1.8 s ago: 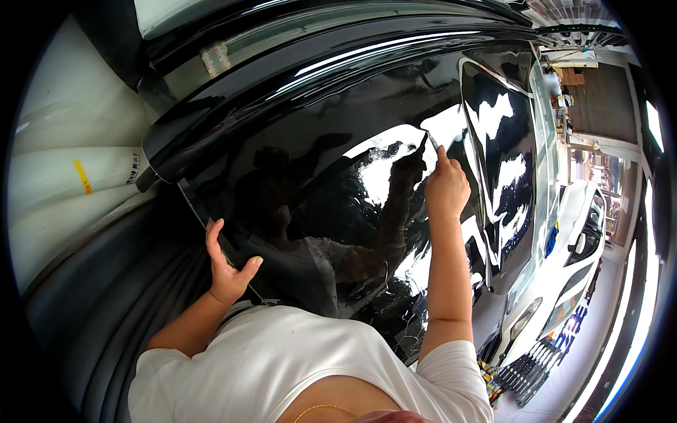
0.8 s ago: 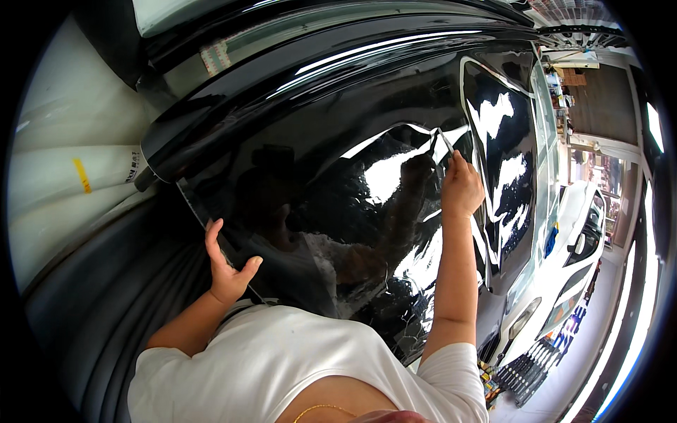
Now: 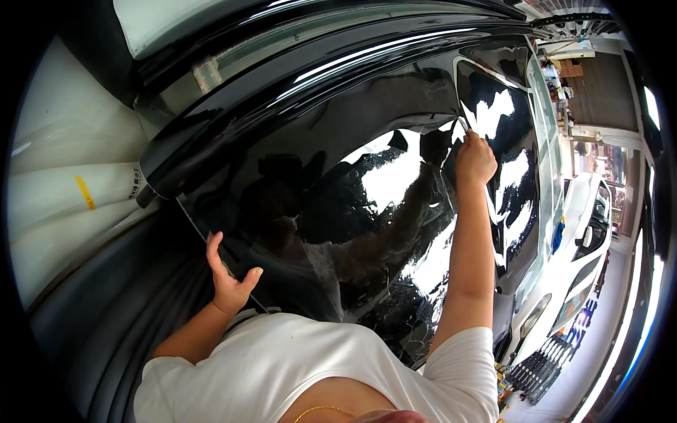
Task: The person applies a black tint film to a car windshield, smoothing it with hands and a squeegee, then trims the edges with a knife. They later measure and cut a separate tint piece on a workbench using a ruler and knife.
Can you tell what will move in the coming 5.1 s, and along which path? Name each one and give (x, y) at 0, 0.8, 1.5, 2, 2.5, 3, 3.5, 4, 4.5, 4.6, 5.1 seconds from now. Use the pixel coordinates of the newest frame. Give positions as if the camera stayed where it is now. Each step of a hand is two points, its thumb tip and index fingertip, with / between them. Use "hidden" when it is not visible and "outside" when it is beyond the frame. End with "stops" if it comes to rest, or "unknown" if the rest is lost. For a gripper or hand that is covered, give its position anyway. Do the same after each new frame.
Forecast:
slim metal utility knife: (465, 127) (476, 186) (429, 350) (422, 354) (410, 362) (411, 367) (450, 347) (483, 303) (483, 298) (481, 300) (432, 356)
large wrinkled black tint film sheet: (349, 227) (349, 227) (399, 270) (394, 283) (390, 281) (396, 272) (421, 280) stops
left hand: (256, 270)/(220, 233) (255, 263)/(220, 225) (242, 234)/(202, 204) (295, 271)/(285, 245) (312, 291)/(303, 263) (276, 241)/(254, 222) (400, 284)/(417, 275) (458, 311)/(475, 299) (474, 302)/(482, 292) stops
right hand: (467, 139)/(469, 137) (469, 195)/(482, 187) (417, 353)/(429, 352) (412, 355)/(427, 355) (399, 362)/(417, 358) (398, 365)/(417, 362) (437, 355)/(448, 349) (472, 311)/(483, 305) (469, 309)/(483, 301) (467, 312)/(481, 303) (417, 368)/(432, 360)

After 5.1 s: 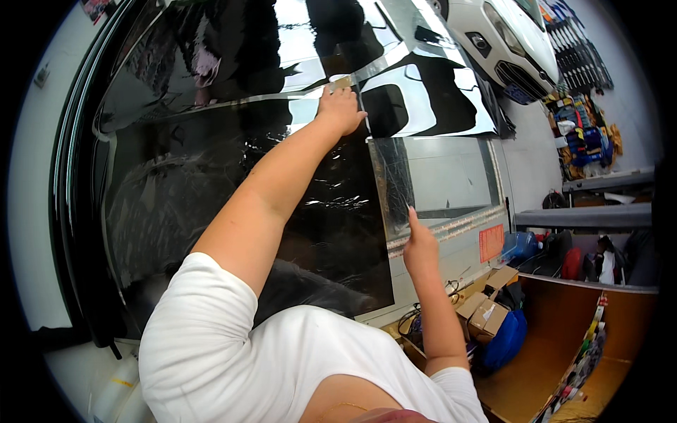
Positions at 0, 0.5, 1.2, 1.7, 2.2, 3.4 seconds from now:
slim metal utility knife: (408, 205) (438, 329) (494, 268) (511, 237) (498, 177) (522, 324)
irregular black tint film offcut: (425, 98) (425, 98) (458, 171) (456, 162) (458, 167) (543, 280)
left hand: (363, 114)/(351, 94) (419, 177)/(415, 132) (408, 244)/(410, 194) (400, 254)/(402, 204) (393, 258)/(401, 229) (560, 231)/(562, 236)
right hand: (414, 235)/(414, 209) (427, 343)/(443, 333) (503, 263)/(491, 254) (503, 237)/(500, 237) (492, 178)/(487, 183) (520, 316)/(517, 319)

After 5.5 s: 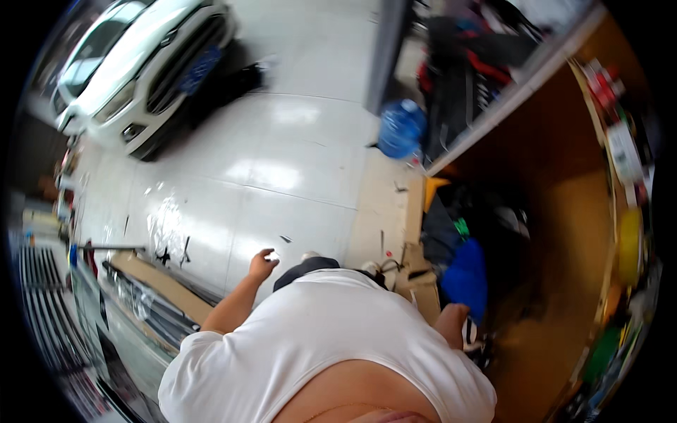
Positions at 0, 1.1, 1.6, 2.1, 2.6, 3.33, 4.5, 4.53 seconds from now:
slim metal utility knife: hidden (218, 104) (164, 146) (170, 135) (91, 166) (92, 148) (73, 249) (73, 251)
left hand: (278, 262)/(272, 251) (179, 223)/(180, 226) (126, 244)/(127, 244) (99, 228)/(100, 229) (84, 243)/(83, 248) (89, 283)/(93, 286) stops
right hand: (470, 286)/(466, 289) (218, 109)/(224, 112) (166, 149)/(173, 150) (174, 139)/(179, 137) (94, 167)/(96, 168) (94, 151)/(97, 150) (74, 248)/(75, 247) (74, 250)/(75, 249)

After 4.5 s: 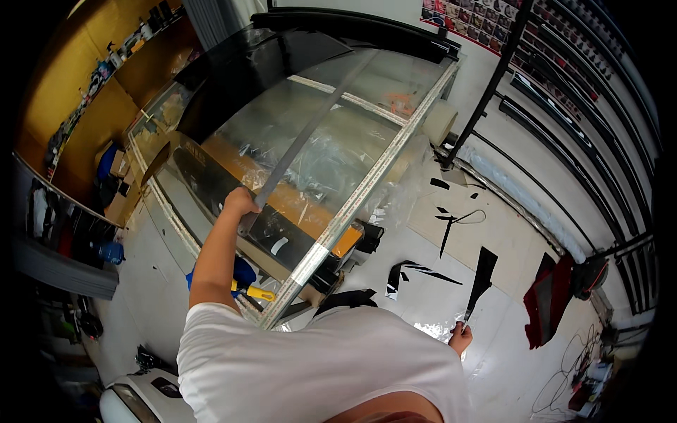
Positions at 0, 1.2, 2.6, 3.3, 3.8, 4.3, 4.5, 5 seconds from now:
slim metal utility knife: (467, 318) (412, 177) hidden hidden hidden hidden hidden hidden
long steel ruler: (307, 130) (413, 131) (427, 104) (422, 92) (422, 80) (417, 76) (421, 84) (420, 92)
window-shaped black tint film piece: (254, 80) (254, 80) (259, 79) hidden hidden (292, 120) (291, 128) (291, 126)
left hand: (255, 213)/(247, 204) (425, 231)/(404, 206) (295, 87)/(276, 86) unknown
right hand: (458, 322)/(455, 324) (406, 182)/(408, 186) (485, 166)/(491, 171) (464, 152)/(470, 155) (456, 146)/(460, 147) (466, 148)/(470, 149) (476, 156)/(481, 157) (490, 175)/(495, 176)

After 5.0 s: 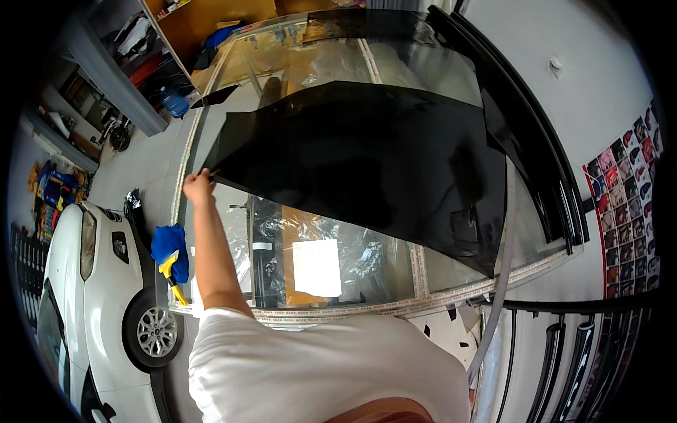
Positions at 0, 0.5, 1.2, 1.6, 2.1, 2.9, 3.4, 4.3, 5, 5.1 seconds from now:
long steel ruler: (507, 249) (506, 257) (487, 203) (474, 211) (468, 209) (463, 186) (472, 178) stops
window-shaped black tint film piece: (365, 159) (357, 196) (331, 215) (352, 206) (364, 207) (370, 196) stops
left hand: (205, 170)/(200, 175) (195, 263)/(192, 268) (202, 298)/(198, 302) (256, 273)/(241, 253) (303, 290)/(290, 258) (453, 144)/(461, 134) (456, 124)/(459, 119) stops
right hand: (453, 387)/(456, 392) (468, 388)/(474, 396) (468, 343)/(475, 348) (459, 326)/(467, 334) (454, 321)/(462, 327) (470, 308)/(469, 318) (476, 317)/(479, 329) stops

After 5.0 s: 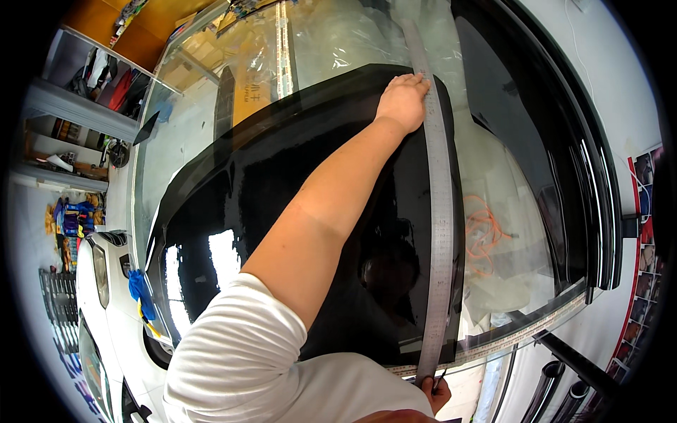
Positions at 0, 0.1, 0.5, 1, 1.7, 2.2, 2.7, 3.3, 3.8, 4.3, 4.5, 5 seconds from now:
slim metal utility knife: (440, 379) (437, 380) (438, 380) (437, 382) (425, 385) (427, 384) (427, 384) (428, 378) (429, 373) (435, 369) (442, 370) (475, 318)
long steel ruler: (441, 190) (446, 192) (444, 189) (445, 192) (435, 241) (436, 244) (434, 242) (436, 229) (437, 243) (437, 253) (438, 252) (440, 243)
left hand: (424, 92)/(430, 82) (428, 92)/(434, 83) (426, 91)/(432, 82) (425, 92)/(431, 82) (431, 89)/(424, 70) (428, 87)/(424, 70) (427, 89)/(424, 73) (422, 136)/(424, 73) (431, 138)/(427, 128) (427, 217)/(431, 150) (428, 215)/(432, 150) (435, 228)/(438, 185)
right hand: (428, 377)/(426, 390) (427, 377)/(425, 391) (427, 377)/(425, 392) (425, 378)/(424, 391) (415, 380)/(418, 388) (419, 379)/(421, 390) (417, 380)/(420, 388) (417, 376)/(420, 387) (421, 372)/(420, 377) (423, 369)/(424, 373) (431, 371)/(434, 371) (468, 340)/(474, 323)

